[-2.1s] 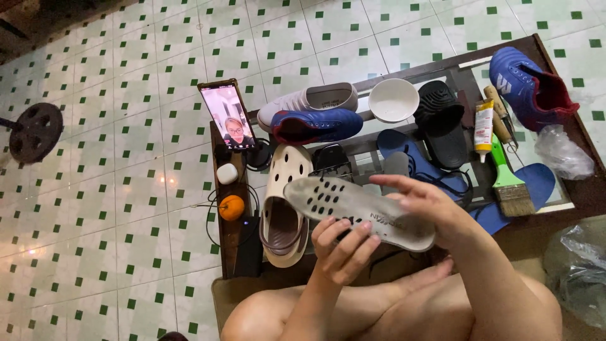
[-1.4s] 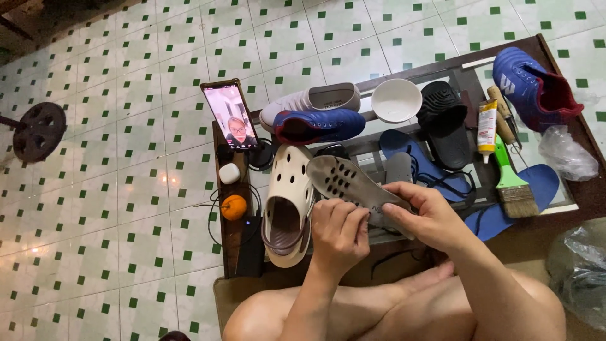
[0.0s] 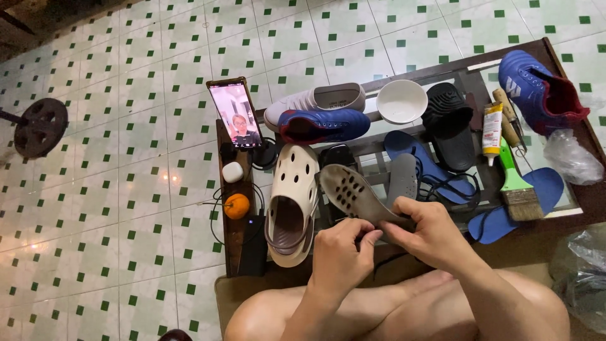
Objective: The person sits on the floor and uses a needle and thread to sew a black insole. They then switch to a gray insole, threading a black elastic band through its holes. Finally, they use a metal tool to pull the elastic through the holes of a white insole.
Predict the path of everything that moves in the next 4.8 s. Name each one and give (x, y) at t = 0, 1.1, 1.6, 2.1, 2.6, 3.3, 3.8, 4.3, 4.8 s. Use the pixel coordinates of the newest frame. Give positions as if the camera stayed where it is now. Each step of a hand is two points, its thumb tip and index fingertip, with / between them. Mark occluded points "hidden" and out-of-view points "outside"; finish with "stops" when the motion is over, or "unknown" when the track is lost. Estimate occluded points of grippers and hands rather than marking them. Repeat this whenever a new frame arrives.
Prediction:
gray perforated insole: (365, 201) (378, 193) (375, 190) (370, 193) (422, 157) (399, 156) (343, 201) (345, 198) (356, 202)
black elastic lace: (386, 260) (382, 236) (367, 219) (378, 226) (369, 206) (369, 191) (337, 194) (353, 202) (363, 209)
left hand: (372, 232)/(369, 232) (358, 277)/(361, 279) (345, 221)/(344, 215) (373, 229)/(372, 226) (301, 243)/(300, 242) (339, 217)/(329, 191) (344, 213)/(347, 222) (366, 224)/(362, 214) (368, 230)/(364, 216)
right hand: (387, 229)/(400, 229) (400, 220)/(408, 217) (394, 219)/(399, 216) (391, 225)/(400, 222) (428, 180)/(436, 183) (411, 199)/(404, 183) (381, 213)/(378, 202) (379, 219)/(375, 210) (378, 228)/(379, 222)

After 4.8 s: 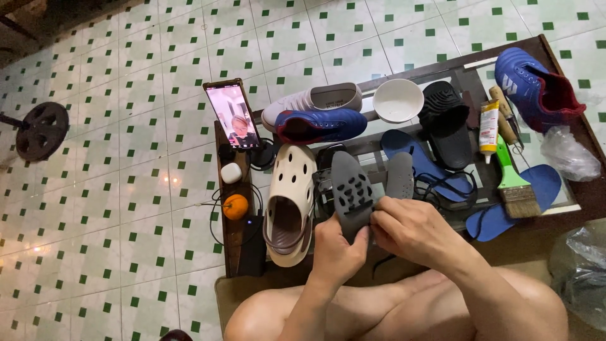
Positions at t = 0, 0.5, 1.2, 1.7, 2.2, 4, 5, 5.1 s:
gray perforated insole: (353, 201) (356, 199) (345, 197) (346, 194) (334, 198) (375, 204) (359, 190) (359, 191)
black elastic lace: (360, 207) (362, 206) (350, 197) (358, 218) (338, 197) (416, 181) hidden hidden
left hand: (365, 229)/(362, 214) (365, 230)/(364, 212) (358, 222)/(354, 213) (357, 221)/(354, 211) (356, 219)/(351, 211) outside/(386, 312) (353, 204)/(355, 201) (358, 209)/(351, 190)
right hand: (375, 227)/(376, 220) (374, 231)/(373, 223) (369, 220)/(353, 214) (367, 231)/(361, 216) (363, 215)/(358, 215) (411, 185)/(401, 185) (363, 204)/(358, 203) (365, 201)/(362, 200)

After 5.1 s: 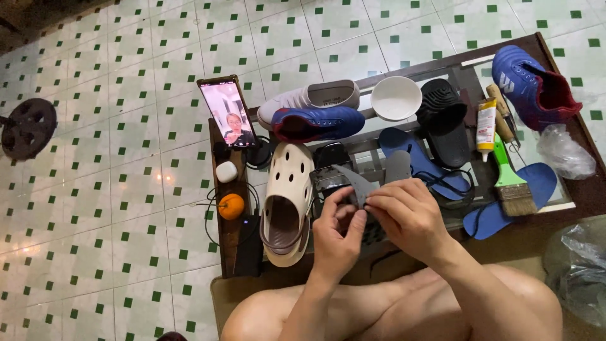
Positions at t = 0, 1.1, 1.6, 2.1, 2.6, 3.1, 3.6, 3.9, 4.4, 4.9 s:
gray perforated insole: (360, 191) (361, 188) (354, 188) (350, 190) (350, 193) (349, 190) (342, 188) (312, 189) (309, 196) (315, 196)
black elastic lace: hidden (363, 215) (360, 209) (369, 210) (394, 234) (358, 208) (357, 204) (331, 189) (360, 199) (368, 196)
green-handled paintbrush: (508, 178) (508, 178) (508, 178) (508, 178) (508, 178) (508, 178) (508, 178) (508, 178) (508, 178) (507, 164)
left hand: (359, 210)/(351, 191) (358, 210)/(366, 197) (353, 209)/(357, 195) (343, 210)/(344, 195) (336, 205)/(335, 190) (354, 210)/(352, 197) (338, 204)/(338, 194) (303, 197)/(294, 190) (291, 203)/(292, 199) (302, 203)/(303, 203)
right hand: (366, 203)/(363, 201) (371, 220)/(371, 223) (373, 222)/(377, 210) (401, 273)/(405, 272) (510, 326)/(504, 325) (362, 218)/(362, 206) (362, 239)/(369, 240) (408, 233)/(414, 234) (523, 137)/(523, 128) (509, 143)/(503, 139)

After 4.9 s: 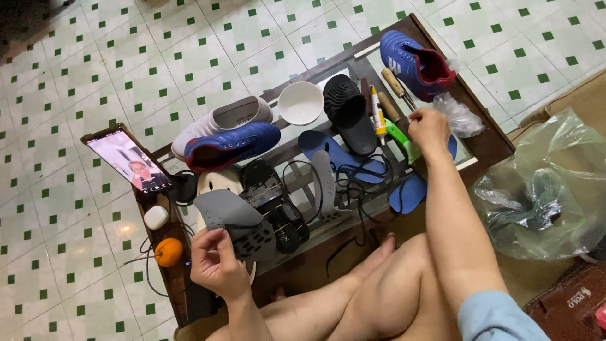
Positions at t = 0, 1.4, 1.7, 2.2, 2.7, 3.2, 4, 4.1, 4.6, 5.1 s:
gray perforated insole: (237, 223) (255, 228) (256, 229) (261, 228) (296, 199) (298, 199) (300, 182) (302, 180) (307, 177) (307, 180)
black elastic lace: (289, 208) (287, 224) (287, 229) (279, 180) (290, 167) (290, 166) hidden hidden hidden hidden
metal tweezers: (409, 104) (422, 94) (430, 70) (312, 186) (307, 164) (309, 163) (329, 151) (332, 149) (337, 146) (337, 146)
smartphone: (128, 161) (128, 161) (128, 161) (128, 161) (128, 161) (128, 161) (143, 155) stops
left hand: (224, 233)/(224, 233) (239, 236)/(238, 234) (245, 235)/(234, 221) (255, 239)/(264, 234) (185, 183)/(149, 181) (197, 163)/(162, 154) (183, 167)/(139, 166) (175, 160)/(122, 159) (147, 167)/(124, 153) (154, 167)/(130, 153)
right hand: (417, 123)/(411, 120) (431, 109)/(436, 111) (422, 95)/(420, 89) (318, 201)/(312, 217) (313, 178)/(311, 192) (314, 180)/(311, 194) (325, 167)/(319, 178) (328, 166)/(322, 177) stops

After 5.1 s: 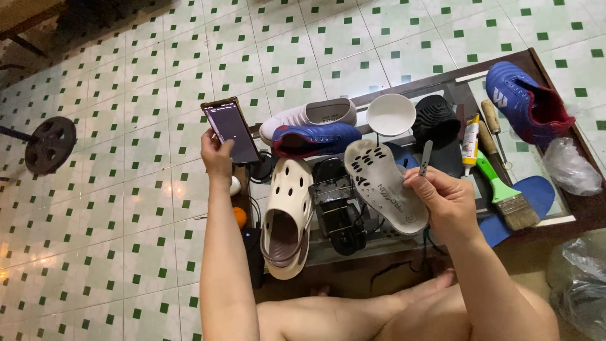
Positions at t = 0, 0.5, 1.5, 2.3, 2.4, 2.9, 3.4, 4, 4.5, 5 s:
gray perforated insole: (384, 188) (385, 189) (385, 190) (384, 190) (385, 190) (387, 191) (379, 193) (381, 195) (375, 193) (339, 188)
metal tweezers: (425, 161) (424, 161) (424, 162) (424, 161) (424, 162) (426, 162) (415, 166) (419, 166) (410, 169) (385, 195)
left hand: (233, 143)/(216, 126) (217, 137)/(218, 131) (232, 134)/(218, 127) (220, 134)/(223, 132) (213, 130)/(220, 131) (257, 153)/(212, 135) (273, 161)/(262, 157) (267, 144)/(234, 142) (335, 187)/(359, 193) (349, 213)/(341, 191)
right hand: (415, 179)/(406, 188) (415, 179)/(406, 189) (415, 179)/(406, 188) (414, 180)/(406, 190) (415, 180)/(406, 190) (416, 179)/(407, 189) (405, 184)/(398, 193) (409, 184)/(401, 194) (401, 186)/(394, 194) (379, 206)/(372, 212)

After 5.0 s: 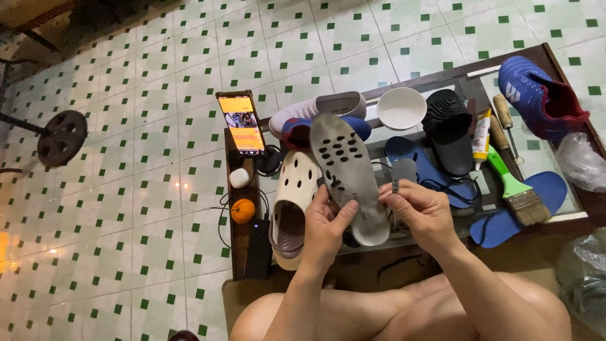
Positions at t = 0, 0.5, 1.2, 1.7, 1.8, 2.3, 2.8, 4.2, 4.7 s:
gray perforated insole: (348, 178) (344, 189) (361, 205) (363, 203) (363, 205) (372, 197) (363, 202) stops
metal tweezers: (395, 186) (435, 190) (413, 197) (410, 192) (410, 192) (403, 189) (411, 187) (407, 197) (414, 191)
left hand: (358, 203)/(350, 181) (347, 213)/(347, 192) (349, 224)/(361, 211) (350, 227)/(360, 219) (351, 224)/(360, 220) (357, 227)/(359, 212) (351, 223)/(353, 211) stops
right hand: (388, 196)/(381, 202) (428, 191)/(417, 194) (403, 204)/(398, 196) (404, 197)/(398, 195) (403, 196)/(398, 196) (398, 188)/(396, 193) (404, 189)/(398, 191) (396, 198)/(397, 203) (405, 196)/(400, 193)

